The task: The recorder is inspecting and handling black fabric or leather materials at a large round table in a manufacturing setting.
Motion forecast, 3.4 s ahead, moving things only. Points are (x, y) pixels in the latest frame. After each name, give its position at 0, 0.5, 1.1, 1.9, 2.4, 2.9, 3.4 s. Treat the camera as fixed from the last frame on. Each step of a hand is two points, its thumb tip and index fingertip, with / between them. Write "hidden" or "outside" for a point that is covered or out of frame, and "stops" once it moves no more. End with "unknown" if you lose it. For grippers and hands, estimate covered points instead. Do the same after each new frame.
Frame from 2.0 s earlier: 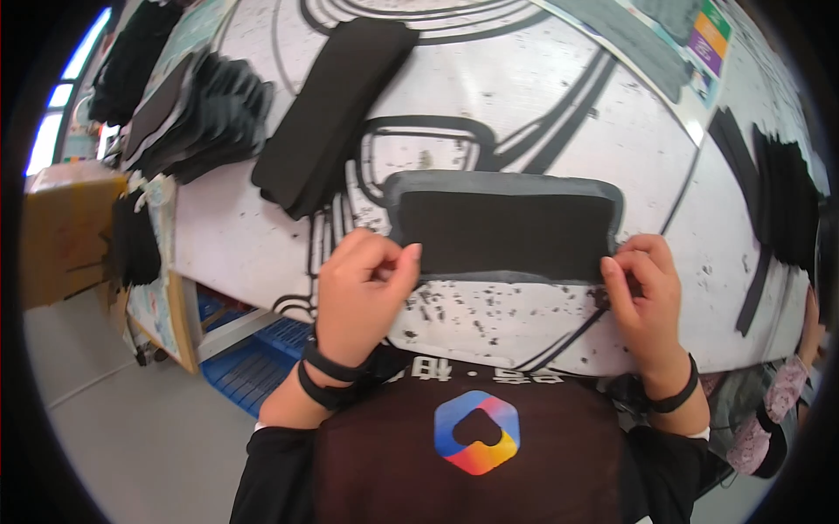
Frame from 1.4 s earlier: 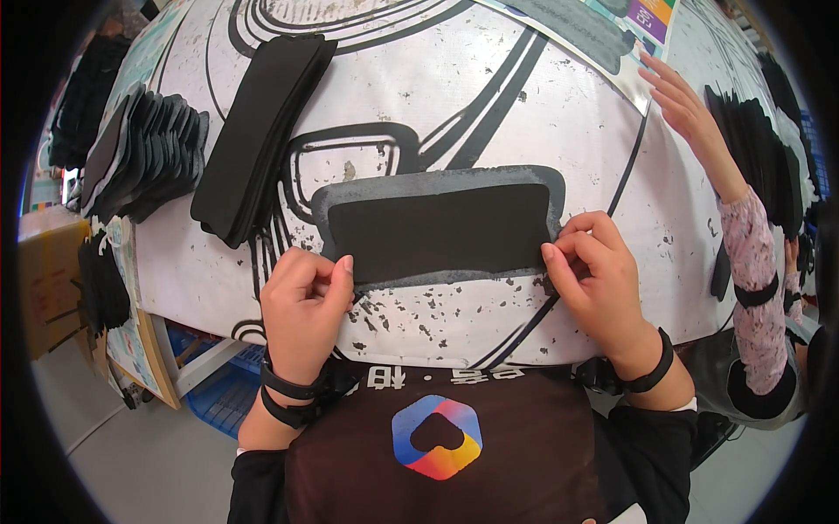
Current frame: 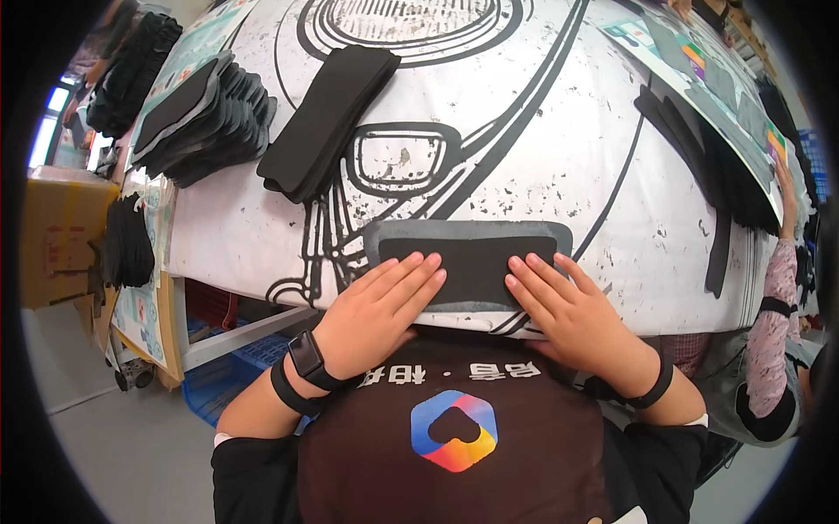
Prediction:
black fabric pad with gray border: (469, 266) (486, 291) (483, 255) (498, 296) (432, 263) (139, 76) (176, 105)
left hand: (412, 330)/(436, 277) (410, 290)/(386, 219) (444, 267)/(458, 224) (423, 317)/(414, 302) (372, 325)/(387, 214) (93, 113)/(90, 113) (144, 120)/(138, 124)
right hand: (533, 339)/(517, 283) (577, 290)/(596, 238) (465, 313)/(461, 254) (559, 285)/(603, 221) (559, 345)/(545, 364) (667, 223)/(665, 212) (672, 240)/(672, 230)

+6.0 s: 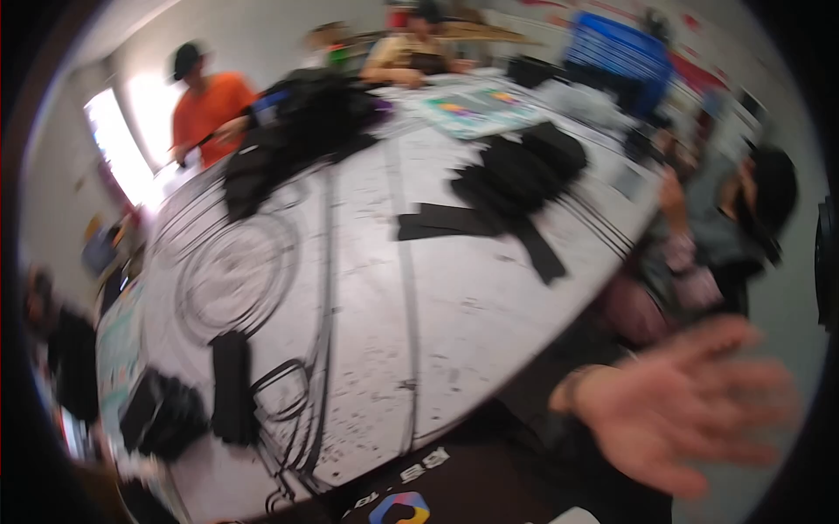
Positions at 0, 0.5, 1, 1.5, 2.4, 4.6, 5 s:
right hand: (653, 491)/(735, 435) (387, 390)/(380, 352) (383, 393)/(377, 367) (374, 397)/(367, 366) (355, 374)/(345, 343) (389, 403)/(382, 368) (415, 420)/(393, 385)

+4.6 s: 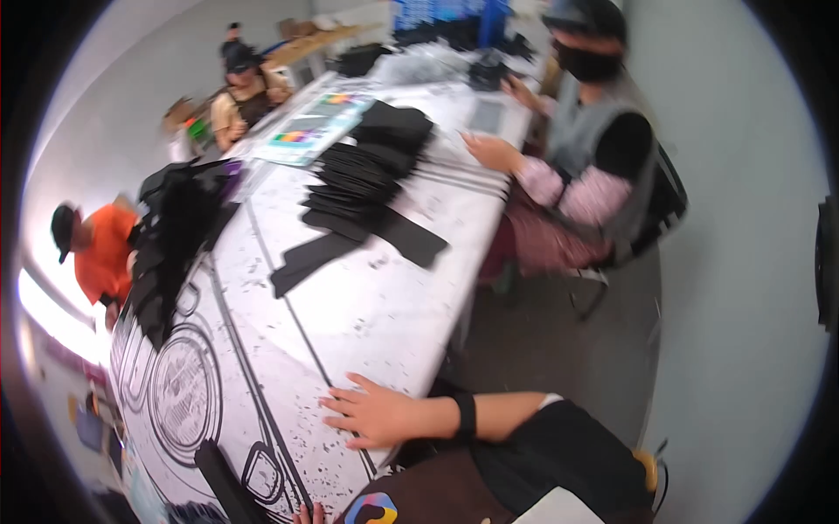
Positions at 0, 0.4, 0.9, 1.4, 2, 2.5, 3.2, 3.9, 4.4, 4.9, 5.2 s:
right hand: (347, 444)/(325, 417) (378, 448)/(343, 427) (372, 451)/(338, 431) (361, 439)/(336, 419) (364, 436)/(340, 417) (366, 436)/(342, 416) (367, 435)/(341, 415) outside (512, 217)/(509, 185) (373, 374)/(354, 353) (375, 396)/(356, 383)

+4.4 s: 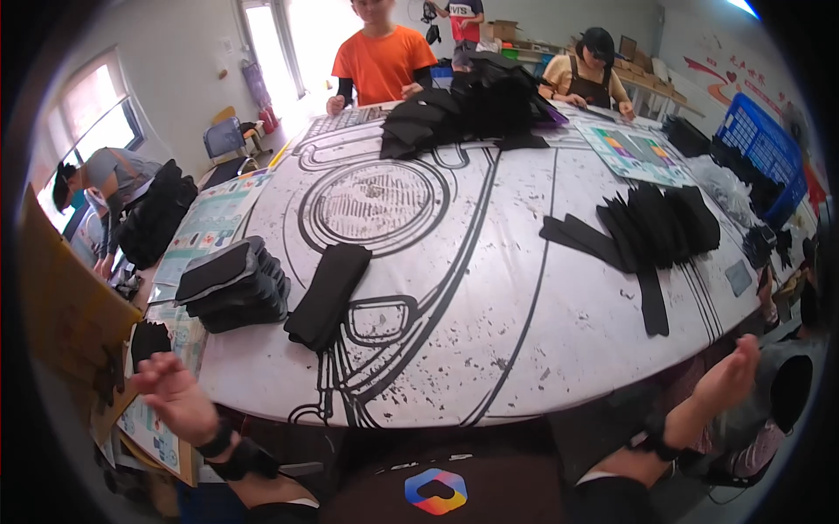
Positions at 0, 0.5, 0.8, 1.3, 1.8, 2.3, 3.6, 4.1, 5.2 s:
left hand: (150, 413)/(143, 377) (242, 305)/(209, 244) (387, 374)/(394, 356) (397, 392)/(402, 390) (393, 399)/(398, 398) (393, 400)/(390, 397) (395, 398)/(389, 398) (400, 397)/(388, 399) (302, 368)/(261, 322)
right hand: (737, 356)/(750, 337) (553, 356)/(556, 329) (533, 370)/(533, 348) (512, 372)/(511, 353) (515, 372)/(513, 354) (516, 374)/(513, 354) (515, 374)/(512, 354) (514, 374)/(511, 353) (576, 379)/(568, 339)

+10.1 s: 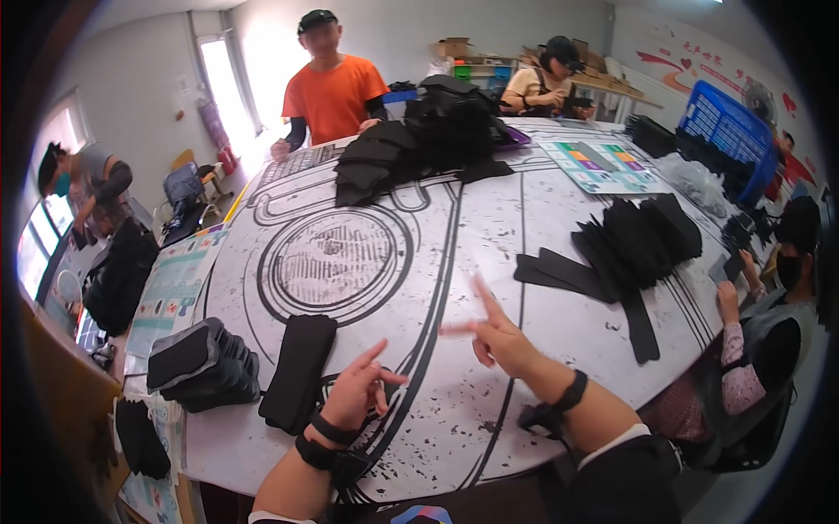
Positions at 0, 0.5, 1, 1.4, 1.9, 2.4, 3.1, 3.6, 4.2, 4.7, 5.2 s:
left hand: (374, 362)/(384, 343) (377, 366)/(386, 346) (394, 375)/(400, 367) (403, 386)/(404, 373) (384, 370)/(394, 364) (395, 375)/(404, 373) (401, 386)/(402, 383) (393, 378)/(396, 376) (404, 388)/(401, 382) (399, 382)/(400, 378) (397, 386)/(400, 389)
right hand: (466, 334)/(458, 293) (569, 256)/(574, 230) (470, 375)/(449, 371) (477, 386)/(458, 326) (539, 254)/(546, 230) (487, 331)/(475, 331) (485, 355)/(474, 351) (489, 360)/(474, 360) (486, 365)/(472, 365) stops

